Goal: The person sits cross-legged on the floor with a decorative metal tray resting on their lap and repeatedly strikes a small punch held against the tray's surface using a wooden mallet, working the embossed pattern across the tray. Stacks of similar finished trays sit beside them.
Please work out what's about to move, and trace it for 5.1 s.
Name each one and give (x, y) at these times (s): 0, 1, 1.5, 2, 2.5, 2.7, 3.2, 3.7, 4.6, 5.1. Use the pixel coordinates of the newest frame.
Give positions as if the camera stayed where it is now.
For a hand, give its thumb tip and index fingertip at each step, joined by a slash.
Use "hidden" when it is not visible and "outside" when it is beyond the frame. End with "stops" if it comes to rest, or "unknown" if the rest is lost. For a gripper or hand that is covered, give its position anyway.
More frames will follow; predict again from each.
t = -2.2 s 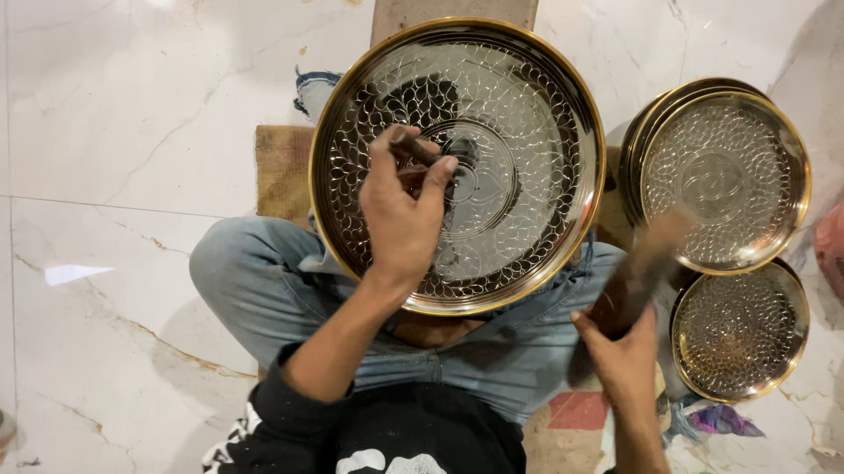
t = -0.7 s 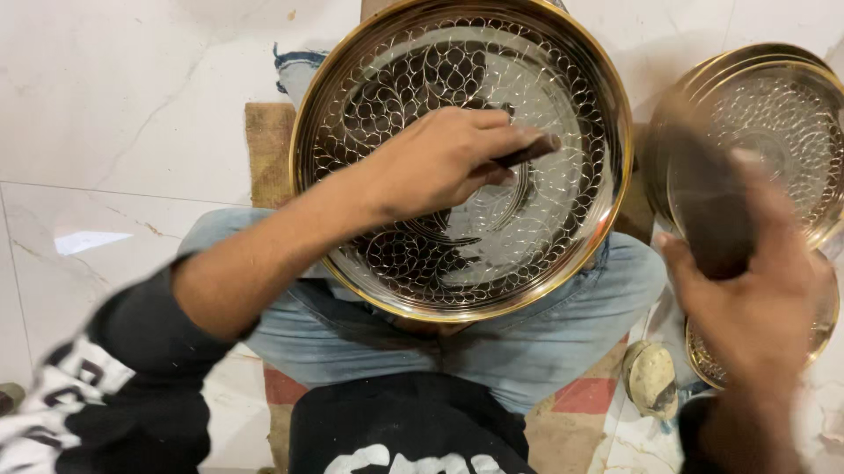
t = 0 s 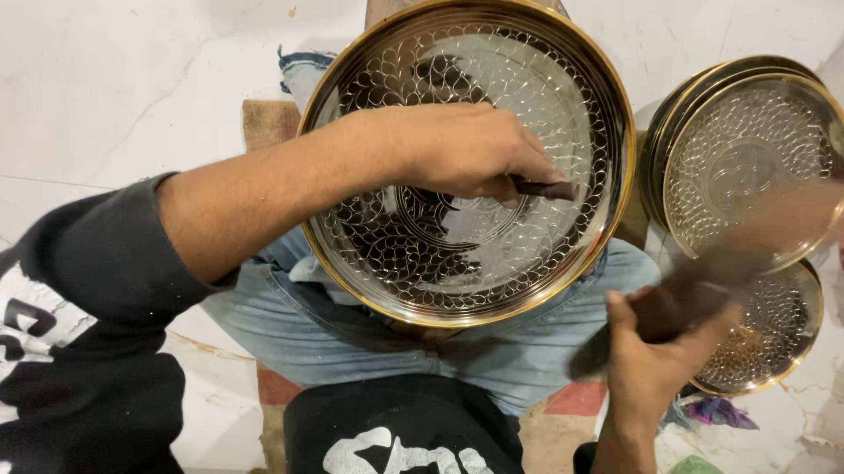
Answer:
small dark metal punch: (543, 190) (416, 180) (416, 163) (489, 141) (551, 180) (552, 180) (521, 147) (425, 148) (351, 154) (340, 148)
flat wooden mallet: (705, 283) (429, 122) (507, 87) (718, 116) (637, 254) (691, 270) (737, 181) (515, 133) (621, 218) (585, 238)
left hand: (508, 211)/(563, 184) (453, 168)/(427, 150) (454, 163)/(427, 156) (498, 165)/(505, 122) (517, 201)/(568, 173) (517, 203)/(573, 171) (509, 172)/(549, 128) (457, 155)/(434, 145) (388, 162)/(360, 142) (383, 169)/(351, 142)
right hand: (607, 299)/(711, 282) (621, 175)/(547, 119) (629, 153)/(551, 64) (707, 201)/(714, 100) (598, 300)/(676, 253) (613, 298)/(718, 273) (677, 248)/(749, 174) (622, 184)/(484, 64) (565, 274)/(635, 218) (583, 287)/(609, 236)

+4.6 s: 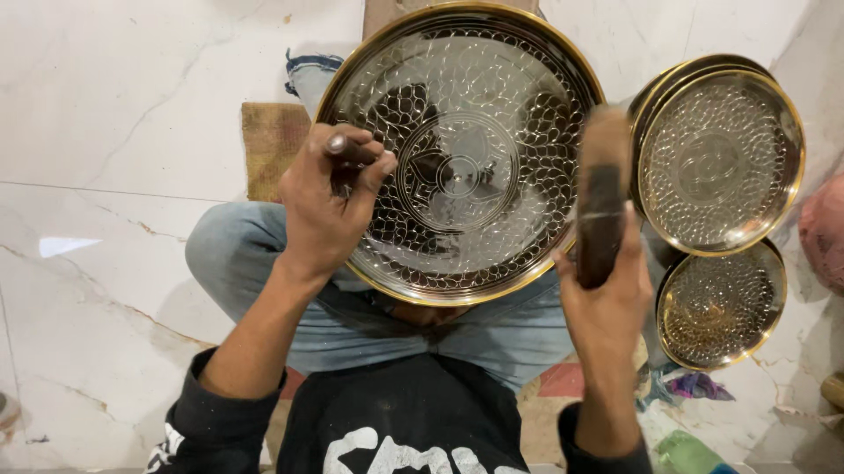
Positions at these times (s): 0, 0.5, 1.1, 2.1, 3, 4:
small dark metal punch: (352, 150) (341, 145) (351, 189) (361, 179) (461, 97) (452, 104)
flat wooden mallet: (601, 204) (569, 225) (646, 284) (602, 223) (665, 95) (586, 98)
left hand: (386, 157)/(361, 139) (382, 164)/(351, 139) (391, 194)/(369, 178) (394, 186)/(369, 165) (471, 130)/(470, 71) (470, 131)/(458, 81)
right hand: (552, 259)/(613, 203) (569, 271)/(591, 222) (574, 298)/(627, 280) (543, 249)/(579, 227) (622, 172)/(703, 93) (647, 150)/(649, 31)

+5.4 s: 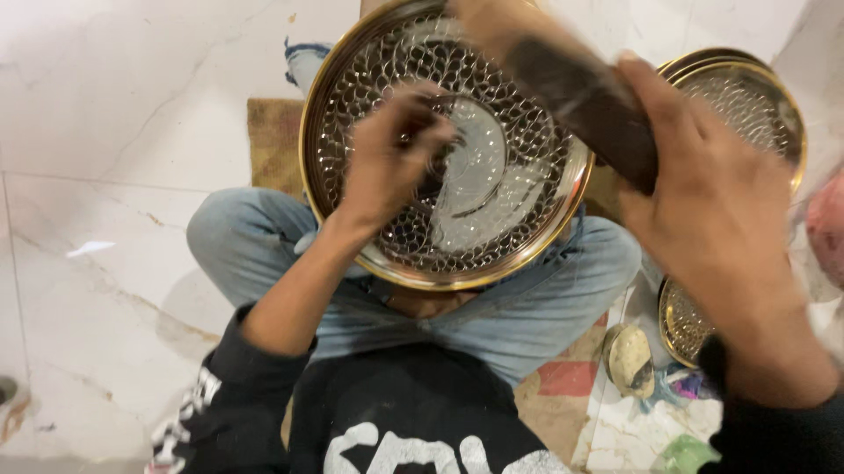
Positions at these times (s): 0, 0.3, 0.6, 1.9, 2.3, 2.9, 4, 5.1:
small dark metal punch: (419, 118) (324, 98) (354, 88) (515, 169) (515, 159) (512, 160) (513, 171) (503, 135)
flat wooden mallet: (580, 95) (581, 204) (571, 236) (585, 236) (572, 245) (591, 256) (597, 251) (708, 149)
left hand: (448, 130)/(441, 92) (365, 116)/(334, 79) (397, 115)/(369, 70) (489, 188)/(535, 165) (495, 182)/(542, 158) (487, 184)/(538, 152) (483, 187)/(528, 165) (489, 165)/(518, 121)
right hand: (628, 184)/(625, 98) (611, 210)/(555, 171) (602, 236)/(562, 189) (551, 279)/(600, 255) (541, 288)/(601, 244) (535, 292)/(615, 255) (559, 287)/(630, 246) (632, 212)/(684, 155)

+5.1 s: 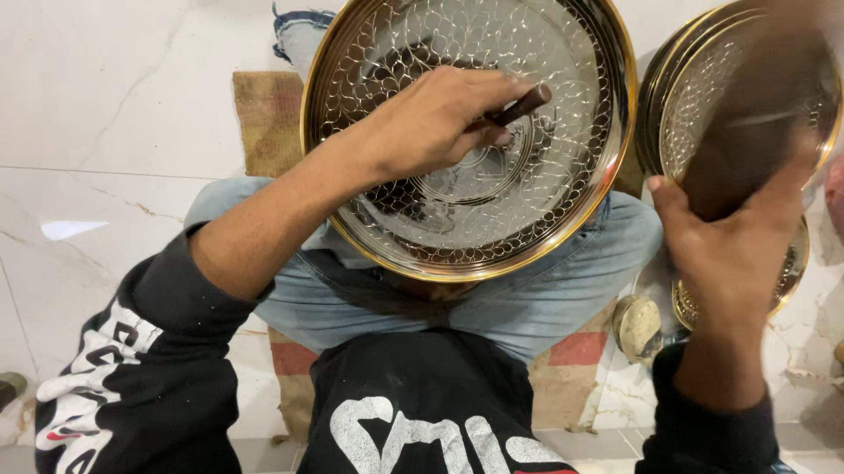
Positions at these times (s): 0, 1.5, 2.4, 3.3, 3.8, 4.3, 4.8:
small dark metal punch: (521, 107) (526, 84) (408, 108) (428, 117) (428, 131) (430, 118) (428, 112)
flat wooden mallet: (749, 118) (721, 108) (642, 28) (580, 42) (489, 86) (525, 64) (491, 80)
left hand: (504, 141)/(538, 90) (512, 118)/(542, 63) (442, 112)/(414, 89) (460, 118)/(434, 89) (463, 125)/(438, 104) (463, 122)/(442, 107) (462, 113)/(440, 103)
right hand: (657, 187)/(723, 126) (669, 186)/(732, 89) (602, 94)/outside (628, 94)/outside (620, 117)/(572, 46) (615, 121)/(567, 27) (661, 118)/(580, 19)

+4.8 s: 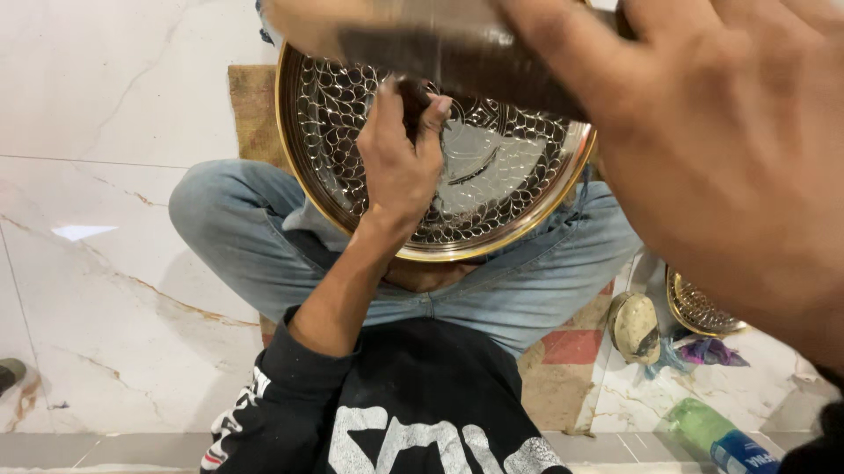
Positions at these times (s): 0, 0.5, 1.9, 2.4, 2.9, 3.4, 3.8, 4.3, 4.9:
small dark metal punch: (413, 100) (348, 127) (416, 99) (463, 84) (498, 94) (524, 134) (355, 32) (481, 79) (429, 83)
flat wooden mallet: (455, 50) (637, 60) (440, 49) (644, 76) (679, 120) (621, 206) (641, 142) (610, 155) (631, 64)
left hand: (445, 100)/(424, 91) (377, 126)/(351, 112) (441, 110)/(423, 79) (476, 110)/(470, 43) (496, 123)/(522, 74) (491, 148)/(540, 120) (398, 52)/(377, 33) (485, 110)/(506, 46) (453, 99)/(440, 51)
right hand: (621, 85)/outside (578, 146)/(654, 81) (585, 115)/outside (620, 127)/(666, 4) (632, 183)/(705, 111) (585, 241)/(656, 198) (565, 196)/(642, 149) (587, 232)/(658, 160) (646, 109)/(605, 30)

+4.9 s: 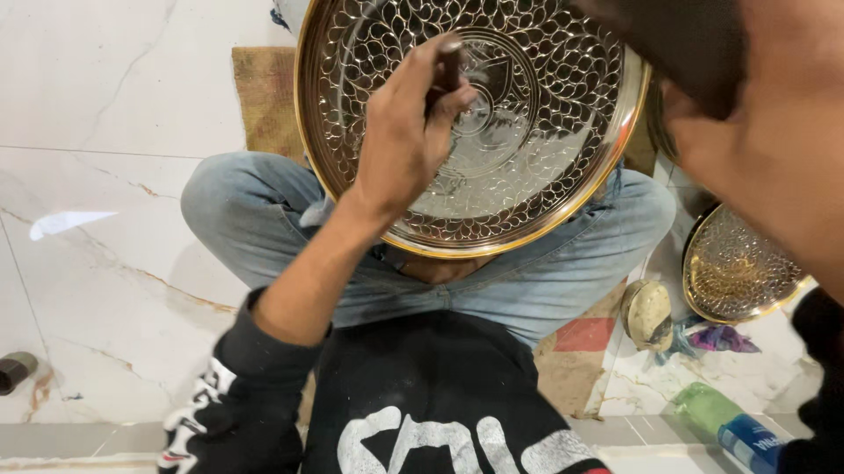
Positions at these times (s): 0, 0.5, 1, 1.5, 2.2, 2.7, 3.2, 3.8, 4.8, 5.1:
small dark metal punch: (450, 66) (434, 71) (500, 65) (543, 121) (462, 43) (505, 61) (433, 74) (494, 56) (531, 71) (382, 21)
flat wooden mallet: (679, 46) (562, 49) (725, 89) (664, 202) (605, 185) (771, 98) (561, 54) (730, 67) (628, 171) (651, 130)
left hand: (475, 83)/(463, 31) (477, 68)/(460, 25) (500, 100)/(516, 39) (510, 143)/(570, 106) (485, 86)/(476, 14) (512, 89)/(530, 26) (462, 94)/(440, 68) (505, 86)/(510, 18) (519, 90)/(560, 62) (436, 53)/(409, 17)
right hand: (691, 96)/(653, 8) (653, 92)/outside (703, 135)/(751, 106) (597, 225)/(706, 191) (547, 231)/(612, 179) (701, 154)/(732, 112) (629, 104)/(577, 29) (695, 132)/(744, 48) (602, 232)/(675, 172) (570, 194)/(655, 140)

